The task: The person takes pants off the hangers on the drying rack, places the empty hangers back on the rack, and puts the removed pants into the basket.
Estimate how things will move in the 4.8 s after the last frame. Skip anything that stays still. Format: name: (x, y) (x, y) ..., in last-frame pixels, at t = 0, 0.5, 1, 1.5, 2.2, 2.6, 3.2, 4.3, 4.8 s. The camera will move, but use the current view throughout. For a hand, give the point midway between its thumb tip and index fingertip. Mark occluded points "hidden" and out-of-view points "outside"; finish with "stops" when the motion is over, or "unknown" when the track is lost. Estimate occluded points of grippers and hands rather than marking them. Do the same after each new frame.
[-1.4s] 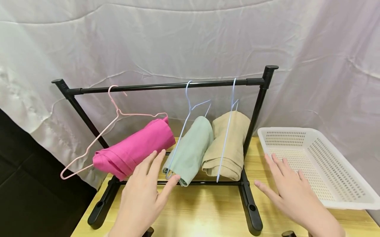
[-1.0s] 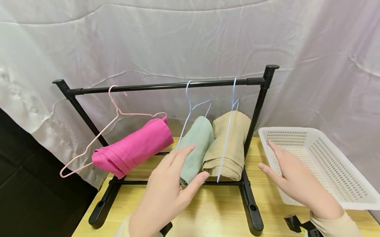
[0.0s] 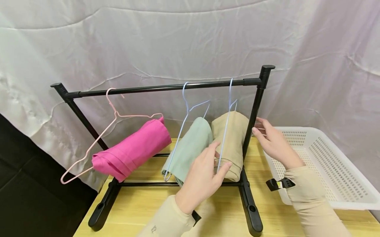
beige folded pants: (230, 144) (230, 144) (231, 143) (231, 144) (231, 140) (230, 137) (230, 141) (225, 155) (225, 162)
light blue wire hanger: (229, 117) (228, 117) (227, 117) (226, 117) (219, 113) (216, 108) (214, 112) (212, 127) (214, 132)
left hand: (226, 152) (226, 148) (224, 149) (221, 149) (217, 144) (213, 142) (211, 149) (207, 166) (209, 174)

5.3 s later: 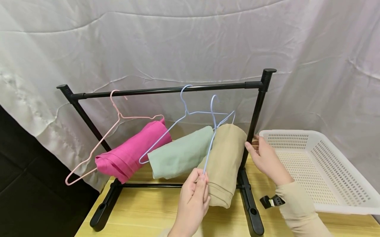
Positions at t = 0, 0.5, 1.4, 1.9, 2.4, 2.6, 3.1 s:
beige folded pants: (224, 165) (224, 166) (225, 162) (227, 158) (230, 158) (232, 158) (236, 161)
light blue wire hanger: (214, 134) (211, 135) (201, 134) (200, 134) (201, 134) stops
left hand: (209, 178) (205, 181) (197, 182) stops
right hand: (251, 138) (237, 160) (232, 150) (229, 143) (232, 139) (233, 140) (240, 143)

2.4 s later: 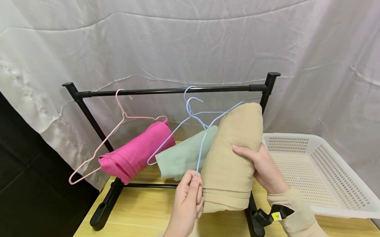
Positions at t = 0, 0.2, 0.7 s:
beige folded pants: (233, 159) (235, 159) (241, 162)
right hand: (235, 140) (237, 141) (244, 144)

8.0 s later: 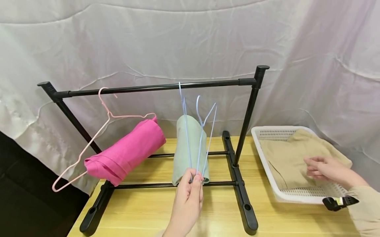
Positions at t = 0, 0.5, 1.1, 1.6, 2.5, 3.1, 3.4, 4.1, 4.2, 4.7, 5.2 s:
light blue wire hanger: (202, 131) (202, 121) (205, 108) (215, 109) (222, 115) (223, 117) stops
left hand: (203, 178) (203, 165) (207, 149) (219, 145) (233, 151) (233, 152) (231, 154) (227, 161) (225, 158) (192, 131) (187, 134)
right hand: (309, 159) (297, 148) (259, 132) (247, 127) (243, 128) stops

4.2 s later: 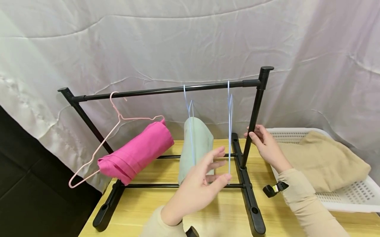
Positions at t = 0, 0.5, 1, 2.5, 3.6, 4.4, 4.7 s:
mint green folded pants: (196, 146) (196, 146) (196, 146) (192, 147) (193, 170) (204, 174) (205, 175)
light blue wire hanger: (189, 117) (189, 117) (189, 117) (179, 116) (184, 137) (193, 142) (193, 143)
left hand: (228, 159) (196, 132) (193, 135) (178, 140) (183, 164) (193, 171) (193, 171)
right hand: (250, 130) (250, 130) (249, 130) (250, 130) (237, 167) (212, 178) (210, 177)

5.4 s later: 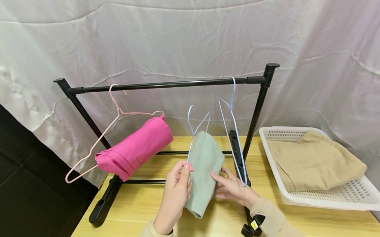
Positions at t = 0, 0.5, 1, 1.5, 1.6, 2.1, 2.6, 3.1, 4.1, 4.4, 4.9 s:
mint green folded pants: (204, 172) (205, 173) (203, 173) (204, 172) (204, 171) (206, 171) (208, 173) (204, 174) (195, 176) stops
light blue wire hanger: (193, 140) (194, 139) (193, 140) (194, 139) (194, 137) (191, 138) (191, 139) (186, 141) (172, 149) (173, 150) (166, 151)
left hand: (193, 168) (193, 168) (192, 168) (193, 168) (193, 168) (191, 168) (190, 167) (184, 168) (170, 173) (170, 173) (165, 173)
right hand: (215, 172) (211, 184) (212, 182) (211, 173) (210, 172) (211, 168) (209, 166) (208, 164) (202, 163) stops

